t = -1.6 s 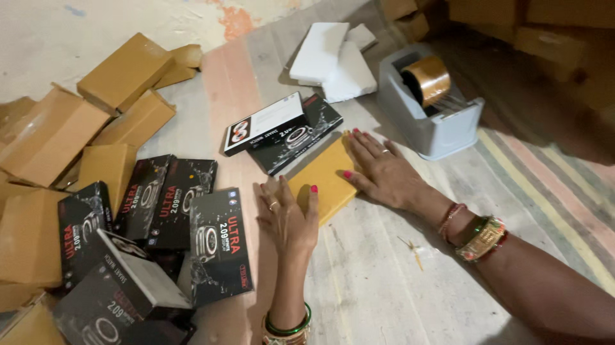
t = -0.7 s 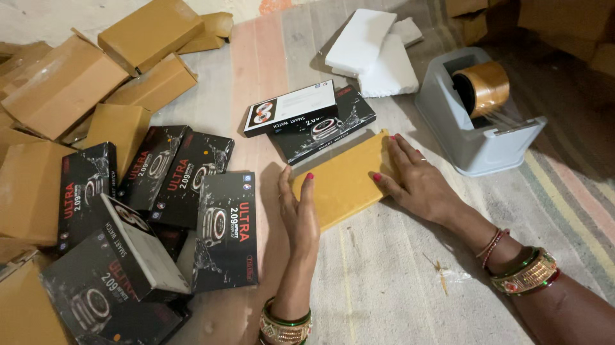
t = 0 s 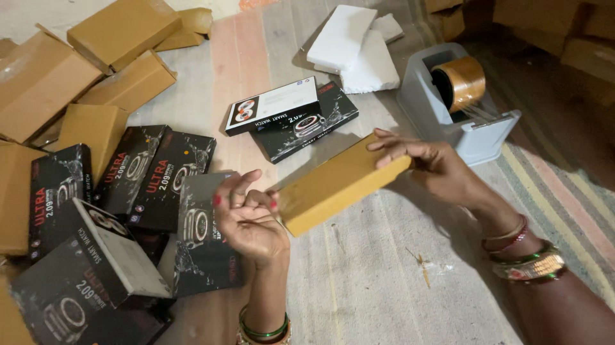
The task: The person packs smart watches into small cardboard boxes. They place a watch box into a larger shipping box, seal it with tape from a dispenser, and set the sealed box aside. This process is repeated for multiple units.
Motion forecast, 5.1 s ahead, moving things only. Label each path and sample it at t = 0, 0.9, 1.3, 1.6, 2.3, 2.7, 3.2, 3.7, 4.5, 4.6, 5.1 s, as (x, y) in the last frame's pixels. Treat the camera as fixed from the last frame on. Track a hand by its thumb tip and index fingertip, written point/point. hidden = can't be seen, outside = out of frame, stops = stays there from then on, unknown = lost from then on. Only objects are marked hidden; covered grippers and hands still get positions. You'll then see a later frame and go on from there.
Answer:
brown cardboard shipping box: (341, 183) (354, 200) (391, 206) (591, 218) outside outside (565, 192) stops
black Ultra smart watch box: (207, 235) (207, 235) (207, 235) (207, 235) (207, 235) (207, 235) (207, 235) (258, 219) (311, 175) (308, 171) (306, 203)
left hand: (220, 201)/(238, 178) (282, 177)/(285, 174) (280, 172)/(289, 170) (286, 169)/(292, 167) (292, 172)/(298, 171) (291, 174)/(293, 171) (271, 188)/(232, 169) (246, 204)/(219, 187) (300, 180)/(298, 171) (299, 191)/(293, 162) (271, 181)/(299, 164)
right hand: (401, 176)/(375, 166) (388, 170)/(397, 142) (418, 170)/(419, 139) outside outside (584, 245)/outside (321, 210)/(322, 194) (328, 216)/(321, 198) (334, 191)/(338, 158) (325, 203)/(320, 172) (301, 238)/(298, 169)

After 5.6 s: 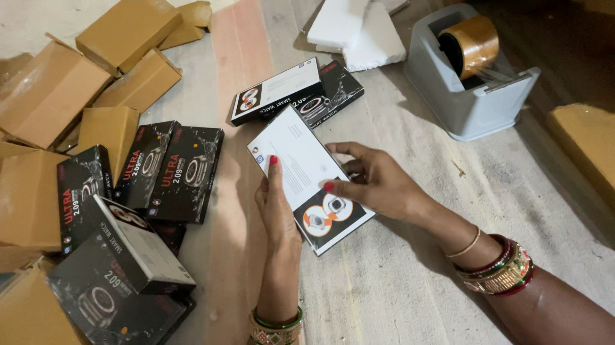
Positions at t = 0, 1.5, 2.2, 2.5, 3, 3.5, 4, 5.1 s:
black Ultra smart watch box: (309, 179) (333, 180) (335, 185) (331, 182) (400, 123) (439, 65) (426, 80) (435, 58)
brown cardboard shipping box: (108, 135) (108, 135) (114, 139) (156, 106) (231, 74) (297, 155) (297, 159) (340, 188)
left hand: (273, 160)/(285, 156) (232, 143)/(193, 138) (142, 149)/(84, 129) (190, 118)/(156, 60) (208, 116)/(196, 81) (325, 165)/(297, 121) (300, 193)/(293, 135) (380, 167)/(366, 144)
right hand: (327, 187)/(324, 148) (346, 176)/(347, 167) (341, 179)/(343, 177) (343, 178)/(340, 172) (418, 114)/(412, 112) (467, 74)/(459, 72) (452, 83)/(445, 81) (438, 95)/(454, 78)

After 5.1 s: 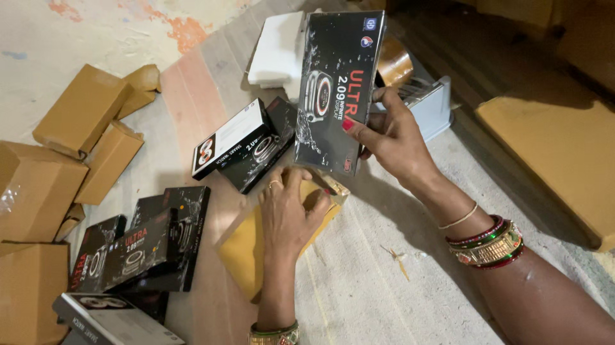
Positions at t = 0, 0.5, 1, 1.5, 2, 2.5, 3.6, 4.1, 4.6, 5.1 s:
black Ultra smart watch box: (336, 93) (335, 103) (338, 112) (343, 129) (329, 133) (304, 145) (299, 190) (296, 194) hidden hidden
brown cardboard shipping box: (279, 232) (275, 235) (272, 234) (272, 233) (270, 232) (251, 234) (251, 232) (250, 236) (255, 241) (251, 242)
left hand: (323, 195)/(305, 176) (318, 178)/(305, 182) (333, 188)/(299, 173) (341, 210)/(300, 164) (325, 219)/(280, 153) (308, 218)/(255, 154) (319, 225)/(266, 157) (318, 228)/(265, 157) (325, 229)/(283, 166) (321, 227)/(276, 156)
right hand: (350, 125)/(362, 104) (343, 135)/(357, 113) (343, 155)/(356, 115) (344, 161)/(355, 134) (328, 169)/(336, 136) (318, 156)/(346, 98) (307, 192)/(320, 201) (301, 200)/(312, 206) (314, 186)/(318, 157) (307, 203)/(311, 183)

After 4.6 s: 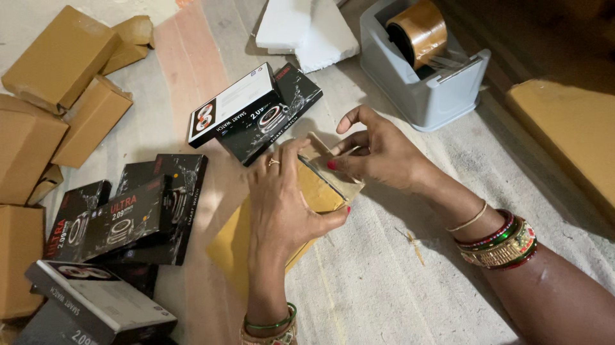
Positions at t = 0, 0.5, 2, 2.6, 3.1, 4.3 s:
brown cardboard shipping box: (281, 217) (276, 216) (281, 223) (282, 223) (284, 224) (288, 227)
left hand: (343, 210)/(304, 138) (338, 209)/(296, 127) (343, 215)/(315, 153) (346, 216)/(304, 135) (345, 219)/(311, 141) (356, 221)/(314, 133)
right hand: (334, 163)/(340, 132) (326, 181)/(330, 160) (351, 171)/(347, 167) (338, 179)/(336, 170) (338, 184)/(339, 175) (333, 168)/(337, 174)

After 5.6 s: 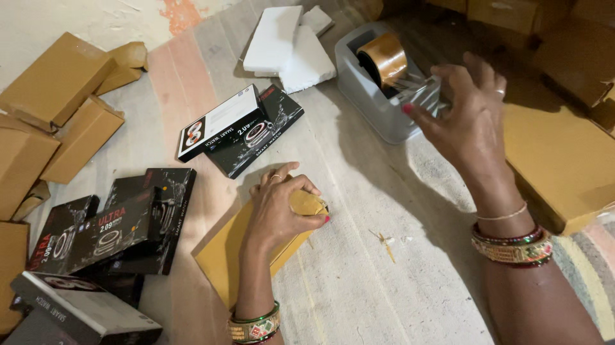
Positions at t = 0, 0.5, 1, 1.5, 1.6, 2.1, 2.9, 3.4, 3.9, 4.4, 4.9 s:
brown cardboard shipping box: (258, 240) (257, 244) (255, 242) (258, 242) (260, 241) (252, 247) (252, 247) (247, 249) (250, 246) (251, 241) (253, 247)
strip of clear tape: hidden (403, 82) (414, 88) (415, 105) (433, 118) (323, 174) (310, 198) hidden hidden hidden hidden
left hand: (321, 222)/(314, 199) (323, 225)/(315, 201) (321, 223)/(315, 199) (324, 222)/(308, 188) (323, 222)/(307, 187) (325, 224)/(297, 167) (322, 227)/(299, 170) (315, 229)/(296, 164) (319, 229)/(292, 152) (305, 258)/(264, 168) (291, 258)/(247, 172)
right hand: (413, 110)/(441, 72) (412, 77)/(421, 79) (432, 88)/(426, 96) (427, 116)/(430, 114) (437, 119)/(441, 115) (342, 177)/(340, 177) (318, 191)/(331, 158) (303, 195)/(298, 187) (299, 200)/(289, 189) (313, 210)/(297, 166) (325, 225)/(287, 203)

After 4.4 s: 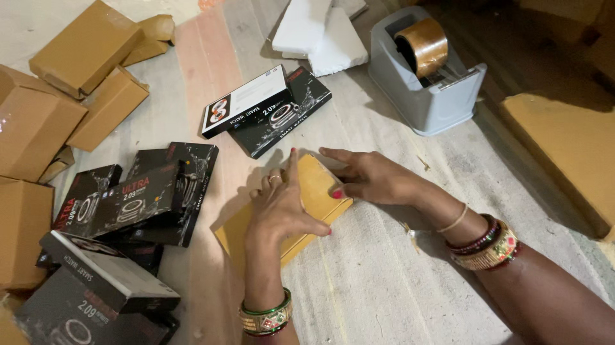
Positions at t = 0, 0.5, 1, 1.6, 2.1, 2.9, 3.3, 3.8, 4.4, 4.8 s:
brown cardboard shipping box: (283, 213) (294, 215) (317, 167) (312, 170) (313, 169) (336, 174) (595, 127) (527, 111) stops
left hand: (325, 239)/(289, 148) (315, 236)/(275, 149) (262, 160)/(241, 150) (253, 169)/(261, 158) (260, 178)/(261, 177) (274, 161)/(273, 164) (280, 168)/(273, 159) (254, 170)/(241, 162) (247, 160)/(246, 158) (279, 140)/(275, 148)
right hand: (337, 193)/(324, 147) (351, 208)/(316, 181) (350, 143)/(361, 112) (347, 151)/(358, 112) (351, 150)/(365, 114) (367, 158)/(366, 131) (512, 230)/(510, 203) (474, 211)/(473, 178) (310, 141)/(307, 125) (322, 118)/(320, 119)

